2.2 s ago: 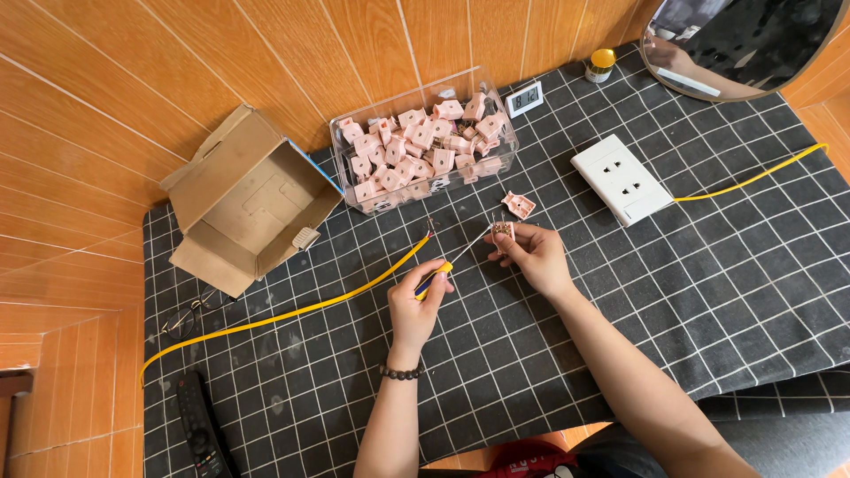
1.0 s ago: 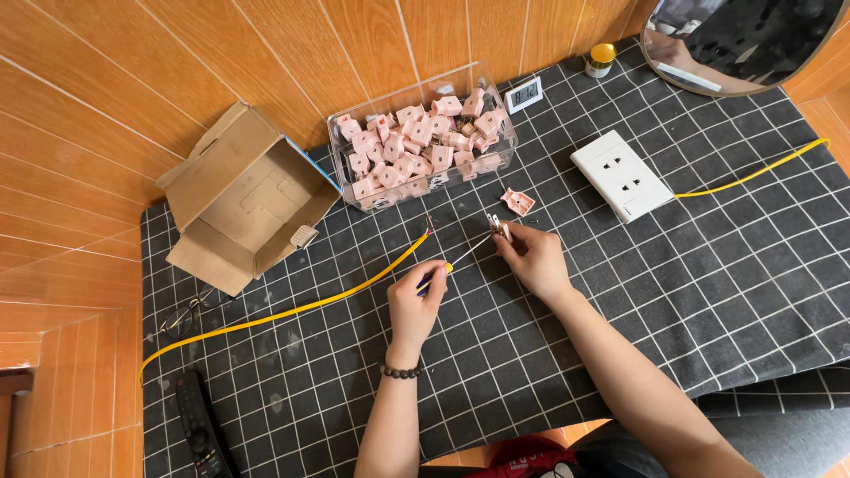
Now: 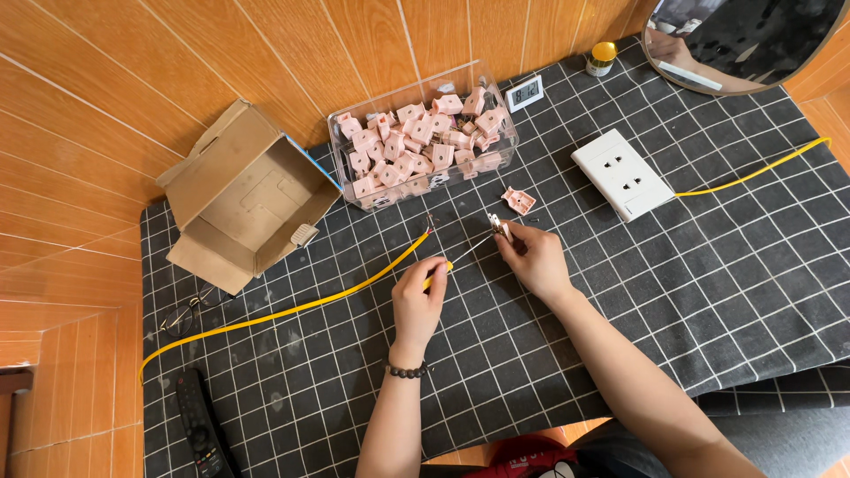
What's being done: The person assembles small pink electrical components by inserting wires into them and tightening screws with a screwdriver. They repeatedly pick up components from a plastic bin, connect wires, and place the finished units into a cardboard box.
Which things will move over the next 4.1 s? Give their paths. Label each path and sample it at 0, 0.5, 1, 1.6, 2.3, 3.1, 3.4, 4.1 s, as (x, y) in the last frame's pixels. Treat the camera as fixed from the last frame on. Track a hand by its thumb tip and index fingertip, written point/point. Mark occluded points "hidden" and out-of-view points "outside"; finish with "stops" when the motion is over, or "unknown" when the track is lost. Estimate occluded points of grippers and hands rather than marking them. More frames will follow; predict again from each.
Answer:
pink plug body with prongs: (502, 230) (505, 229) (506, 229) (502, 230) (539, 204) (551, 197) (550, 198) (530, 204)
pink plug cover: (519, 200) (519, 200) (519, 200) (519, 200) (520, 184) (517, 184) (514, 184) (509, 185)
right hand: (499, 239)/(500, 224) (502, 237)/(503, 224) (501, 238)/(504, 225) (500, 239)/(502, 225) (541, 199)/(531, 192) (557, 193)/(539, 187) (555, 194)/(540, 185) (532, 201)/(519, 195)

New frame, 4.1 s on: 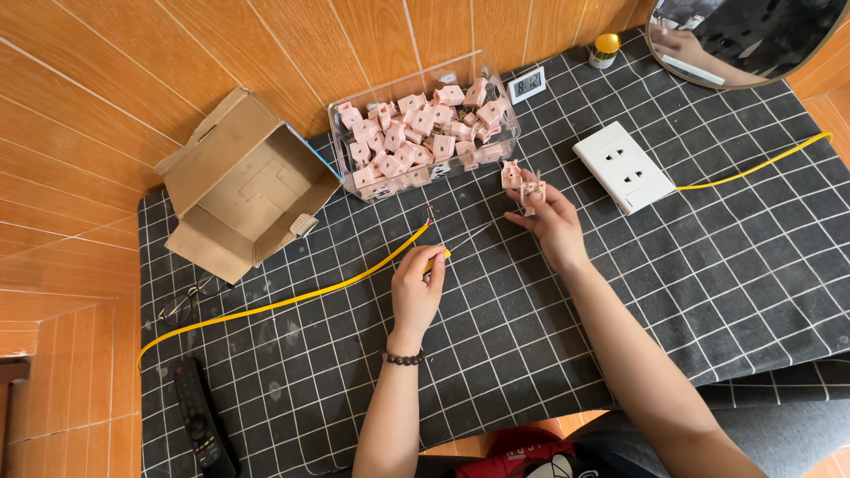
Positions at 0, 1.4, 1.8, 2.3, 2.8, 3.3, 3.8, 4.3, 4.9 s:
yellow and blue screwdriver: (445, 255) (436, 239) (419, 260) stops
pink plug body with prongs: (533, 195) (492, 236) (478, 252) (506, 225) (489, 240) (474, 252) (480, 250) stops
pink plug cover: (511, 175) (464, 261) (470, 301) (470, 289) (456, 256) (458, 256) (461, 252) stops
left hand: (442, 255)/(446, 248) (471, 270)/(463, 254) (448, 259)/(450, 248) (479, 301)/(482, 271) (456, 267)/(455, 245) (450, 265)/(451, 245) (470, 270)/(454, 240) stops
right hand: (534, 192)/(522, 186) (490, 233)/(477, 240) (473, 247)/(456, 246) (507, 219)/(491, 223) (488, 235)/(472, 234) (470, 254)/(458, 259) (473, 248)/(464, 254) (481, 242)/(468, 242) (490, 235)/(468, 246)

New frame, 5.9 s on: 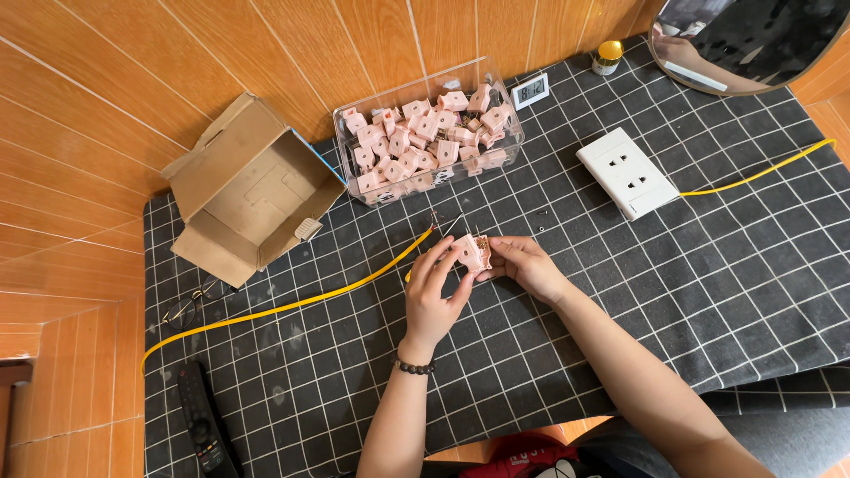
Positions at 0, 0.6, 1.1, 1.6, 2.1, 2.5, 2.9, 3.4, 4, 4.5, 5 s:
pink plug body with prongs: (482, 252) (482, 251) (482, 252) (481, 254) (473, 254) (467, 279) stops
pink plug cover: (469, 254) (469, 252) (472, 253) (477, 254) (473, 252) (467, 279) stops
small metal screw: (543, 211) (543, 211) (543, 211) (543, 211) (543, 211) (543, 211) (544, 210) (545, 209) (497, 253) hidden hidden
left hand: (473, 271)/(462, 248) (472, 271)/(462, 247) (473, 270)/(466, 249) (478, 272)/(475, 250) (466, 268)/(457, 252) (461, 266)/(464, 296) (459, 264)/(464, 296) (462, 265)/(468, 287) (462, 262)/(469, 286) (461, 262)/(461, 294) (461, 259)/(460, 295)
right hand: (491, 237)/(472, 252) (493, 236)/(471, 249) (492, 236)/(473, 252) (489, 236)/(473, 254) (473, 263)/(460, 250) (468, 288)/(447, 264) (505, 236)/(501, 225) (550, 213)/(551, 204) (494, 255)/(495, 252) (467, 278)/(470, 261) (495, 250)/(497, 235)

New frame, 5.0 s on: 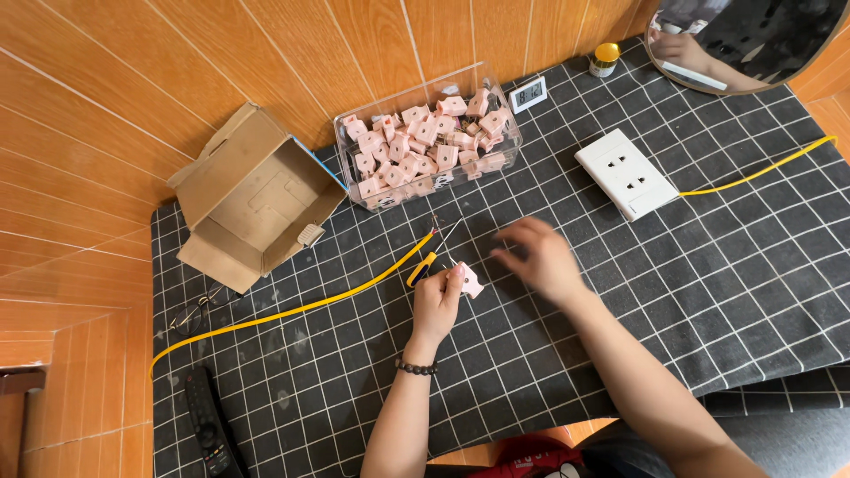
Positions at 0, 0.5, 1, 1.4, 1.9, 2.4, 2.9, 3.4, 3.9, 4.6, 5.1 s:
yellow and blue screwdriver: (429, 260) (429, 260) (429, 260) (429, 260) (429, 260) (429, 260) (429, 260) (429, 260) (429, 260) (427, 258) (450, 261)
pink plug body with prongs: (469, 281) (472, 283) (473, 282) (474, 283) (474, 282) (474, 282) (475, 283) (473, 292) (470, 287) (501, 227) (516, 215)
pink plug cover: (470, 281) (473, 283) (474, 282) (475, 283) (475, 282) (476, 282) (476, 283) (473, 292) (470, 287) (501, 227) (516, 215)
left hand: (460, 263)/(460, 299) (466, 265)/(462, 299) (467, 266)/(464, 298) (469, 266)/(468, 294) (470, 267)/(467, 296) (471, 269)/(469, 295) (469, 266)/(468, 296) (463, 273)/(458, 314) (461, 268)/(449, 302) (423, 277)/(424, 254) (452, 267)/(446, 252)
right hand: (494, 254)/(496, 238) (537, 241)/(540, 230) (552, 235)/(556, 226) (549, 233)/(552, 228) (542, 232)/(547, 229) (532, 236)/(537, 231) (514, 244)/(514, 240) (474, 286)/(467, 289) (475, 276)/(466, 282) (505, 237)/(498, 231) (518, 224)/(514, 219)

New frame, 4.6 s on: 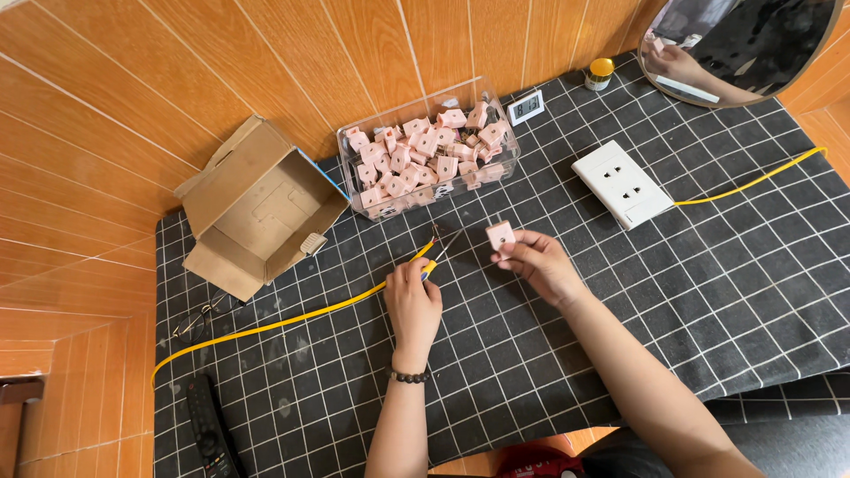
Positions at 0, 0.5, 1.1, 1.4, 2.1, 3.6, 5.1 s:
yellow and blue screwdriver: (429, 267) (451, 269) (461, 282) (460, 279) stops
pink plug body with prongs: (501, 236) (515, 225) (510, 227) (509, 227) (509, 229) stops
pink plug cover: (501, 236) (515, 225) (510, 227) (509, 227) (507, 229) stops
left hand: (424, 286)/(425, 263) (453, 276)/(447, 261) (464, 289)/(458, 275) (462, 287)/(458, 273) (462, 283)/(463, 270) (464, 278)/(458, 259) (457, 275)/(455, 261)
right hand: (505, 247)/(498, 241) (517, 233)/(514, 229) (511, 239)/(511, 230) (510, 240)/(512, 230) (505, 242)/(511, 229) stops

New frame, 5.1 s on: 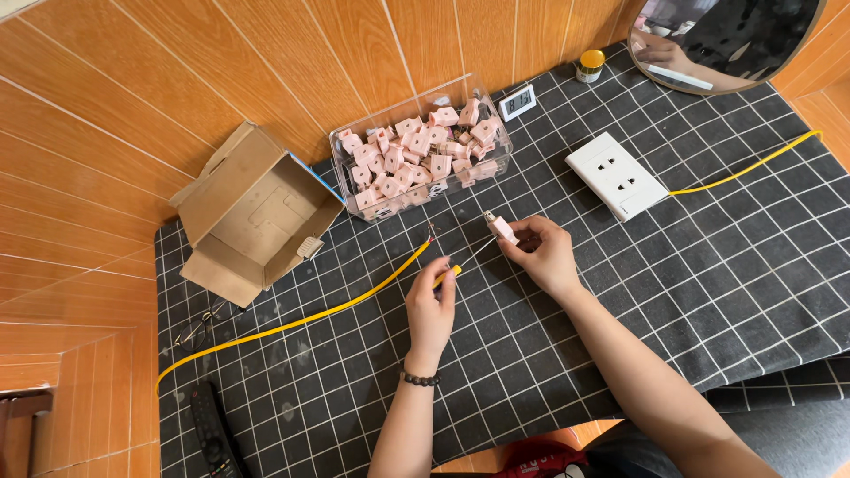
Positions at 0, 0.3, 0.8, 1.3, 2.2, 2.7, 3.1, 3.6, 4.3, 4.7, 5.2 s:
pink plug body with prongs: (502, 230) (502, 230) (502, 229) (503, 230) (502, 232) (502, 233) (509, 233) (509, 228) (517, 222) (497, 246) (302, 226)
pink plug cover: (502, 230) (502, 230) (502, 229) (503, 230) (502, 232) (502, 233) (509, 233) (509, 228) (517, 222) (497, 246) (302, 226)
left hand: (451, 272)/(449, 258) (444, 272)/(440, 256) (457, 275)/(454, 257) (443, 273)/(437, 256) (438, 270)/(444, 260) (444, 270)/(452, 263) (467, 285)/(464, 273) (468, 281)/(467, 256) (465, 280)/(467, 266) (469, 283)/(457, 257) (309, 237)/(297, 224)
right hand: (501, 243)/(508, 227) (501, 243)/(508, 228) (500, 243)/(509, 228) (500, 244)/(508, 229) (500, 244)/(509, 229) (501, 244)/(509, 226) (507, 245)/(515, 229) (507, 242)/(516, 223) (515, 236)/(525, 220) (494, 261)/(492, 242) (476, 283)/(470, 262)

